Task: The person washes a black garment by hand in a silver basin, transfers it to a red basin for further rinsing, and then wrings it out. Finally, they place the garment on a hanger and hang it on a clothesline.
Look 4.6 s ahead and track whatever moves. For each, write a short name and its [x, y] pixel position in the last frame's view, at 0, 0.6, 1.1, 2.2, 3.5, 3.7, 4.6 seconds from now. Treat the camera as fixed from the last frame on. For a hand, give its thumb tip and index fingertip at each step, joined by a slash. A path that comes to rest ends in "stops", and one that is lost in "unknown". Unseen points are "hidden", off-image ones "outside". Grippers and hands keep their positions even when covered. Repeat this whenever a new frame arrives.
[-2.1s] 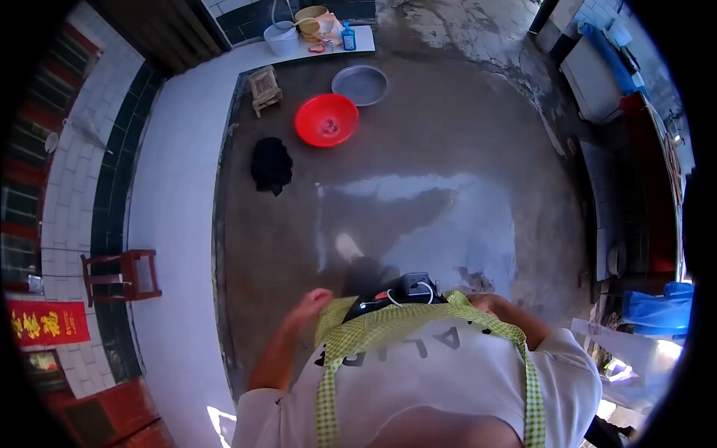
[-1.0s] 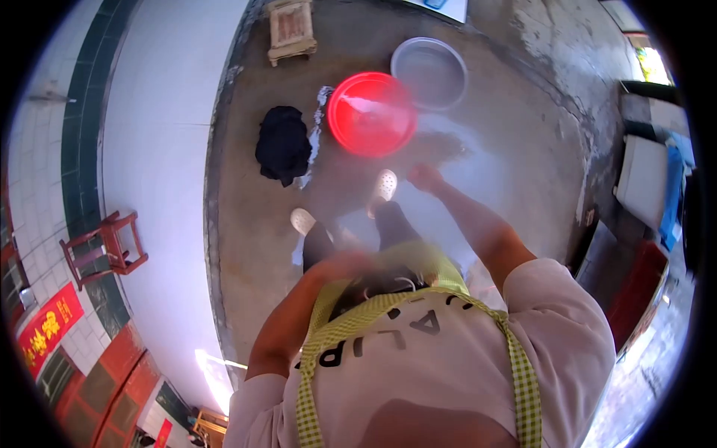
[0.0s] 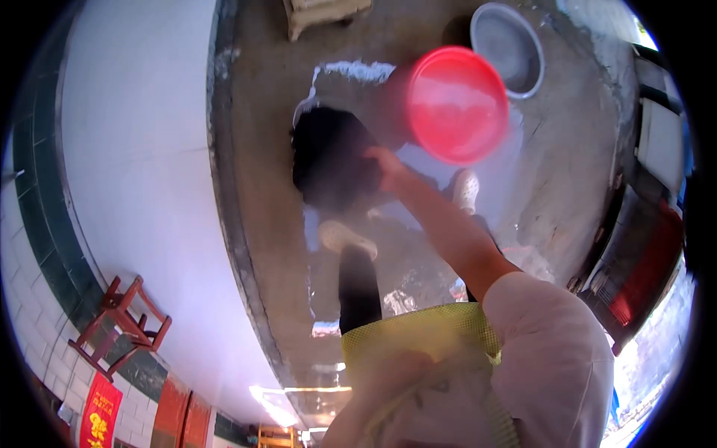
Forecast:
black garment: [335, 159] hidden [607, 55] [550, 67] [512, 60] [507, 57] [502, 65]
left hand: [420, 367]/[426, 362] [477, 346]/[471, 346] [575, 240]/[565, 243] [452, 15]/[434, 14] [481, 30]/[510, 49] [466, 32]/[490, 54] [488, 53]/[490, 59]

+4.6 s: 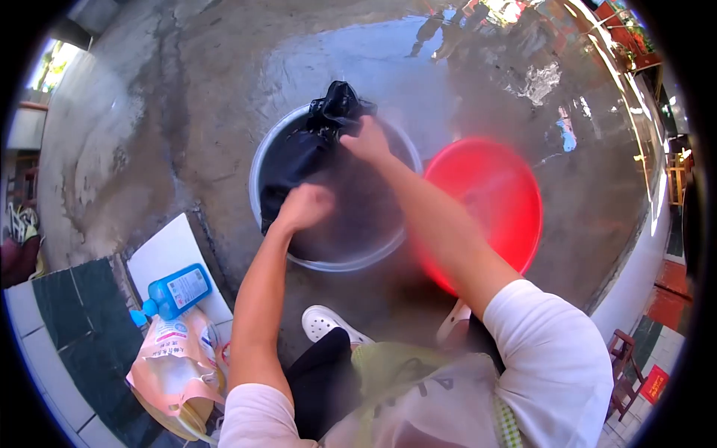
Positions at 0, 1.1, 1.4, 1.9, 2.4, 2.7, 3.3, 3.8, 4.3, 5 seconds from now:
black garment: [323, 168] [333, 183] [355, 180] [319, 171] [319, 180] [315, 159] [317, 148] [324, 151] [325, 172] [327, 157]
left hand: [328, 205]/[329, 190] [324, 159]/[321, 149] [355, 99]/[350, 88] [320, 214]/[314, 185] [304, 132]/[307, 147] [317, 130]/[305, 118] [349, 212]/[324, 184] [316, 140]/[309, 142] [327, 227]/[323, 221] [302, 132]/[297, 146]
right hand: [347, 131]/[363, 116] [350, 152]/[355, 138] [334, 199]/[339, 199] [341, 224]/[329, 172] [337, 139]/[345, 131] [322, 202]/[313, 197] [341, 194]/[337, 152] [331, 125]/[334, 117] [351, 211]/[341, 164] [337, 126]/[344, 124]

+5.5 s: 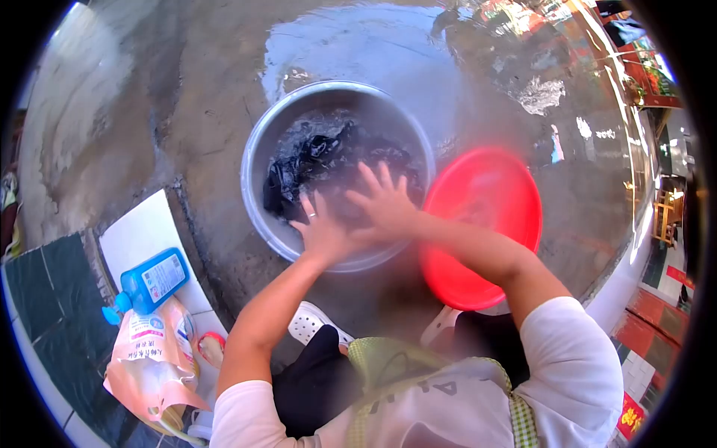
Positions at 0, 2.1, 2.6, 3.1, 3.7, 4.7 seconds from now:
black garment: [330, 174] hidden hidden [636, 361] [496, 249] [472, 221]

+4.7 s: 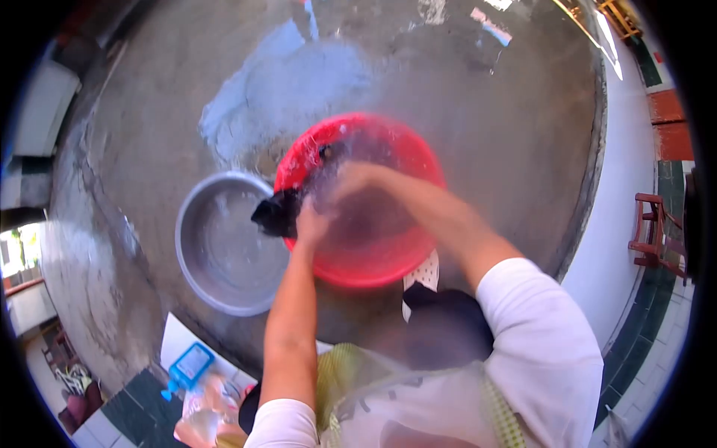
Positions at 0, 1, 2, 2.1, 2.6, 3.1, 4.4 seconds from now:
black garment: [342, 196] [349, 195] [338, 203] [338, 203] [349, 209] [338, 202] [345, 213]
left hand: [335, 209]/[318, 196] [389, 258]/[376, 228] [393, 274]/[387, 258] [385, 285]/[375, 272] [326, 241]/[309, 221] [368, 233]/[364, 231] [333, 204]/[334, 201]
right hand: [336, 195]/[340, 189] [379, 246]/[358, 213] [383, 202]/[357, 171] [374, 201]/[351, 171] [416, 225]/[405, 214] [334, 169]/[330, 137] [345, 183]/[336, 177]

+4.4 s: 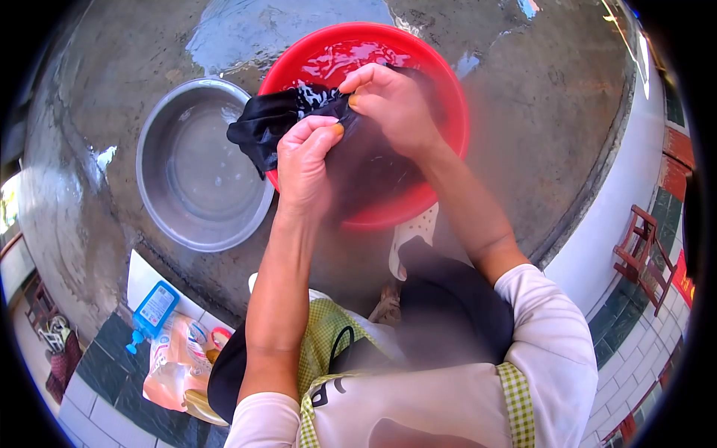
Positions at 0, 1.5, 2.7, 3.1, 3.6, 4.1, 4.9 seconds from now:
black garment: [350, 137] [335, 117] [341, 125] stops
left hand: [334, 123]/[336, 119] [268, 30]/[289, 30] [307, 61]/[305, 52] [313, 61]/[313, 47] [318, 63]/[318, 46] [305, 54]/[309, 41] [301, 74]/[307, 63]
right hand: [355, 97]/[345, 87] outside [311, 52]/[311, 45] [309, 53]/[311, 45] [314, 37]/[316, 43] [330, 25]/[315, 29] [394, 56]/[391, 48]

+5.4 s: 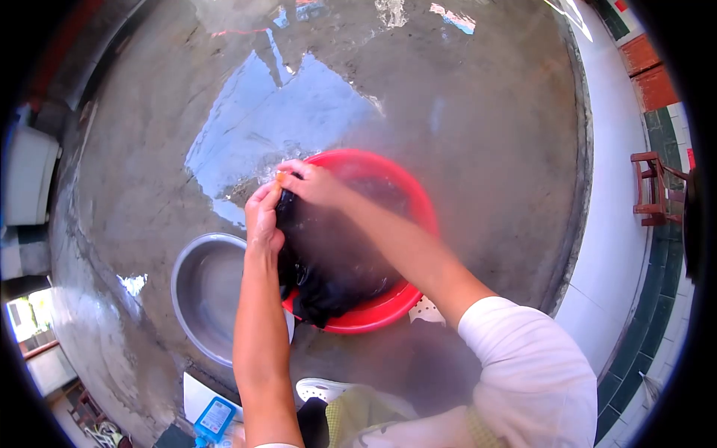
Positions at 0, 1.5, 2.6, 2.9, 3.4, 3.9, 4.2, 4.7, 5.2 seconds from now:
black garment: [334, 246] [341, 225] [345, 240] [344, 244] [341, 238] [337, 246] [356, 237] [343, 229] [343, 242]
left hand: [278, 182]/[280, 176] [363, 265]/[363, 252] [304, 267]/[298, 265] [303, 273]/[297, 268] [379, 292]/[367, 269] [313, 243]/[287, 244] [367, 285]/[363, 264] [371, 282]/[349, 254] [333, 273]/[325, 261]
right hand: [280, 174]/[280, 171] [357, 251]/[360, 236] [389, 187]/[374, 194] [394, 191]/[377, 197] [333, 264]/[317, 237] [319, 193]/[315, 199] [393, 254]/[387, 236] [339, 242]/[331, 225] [364, 212]/[361, 189]

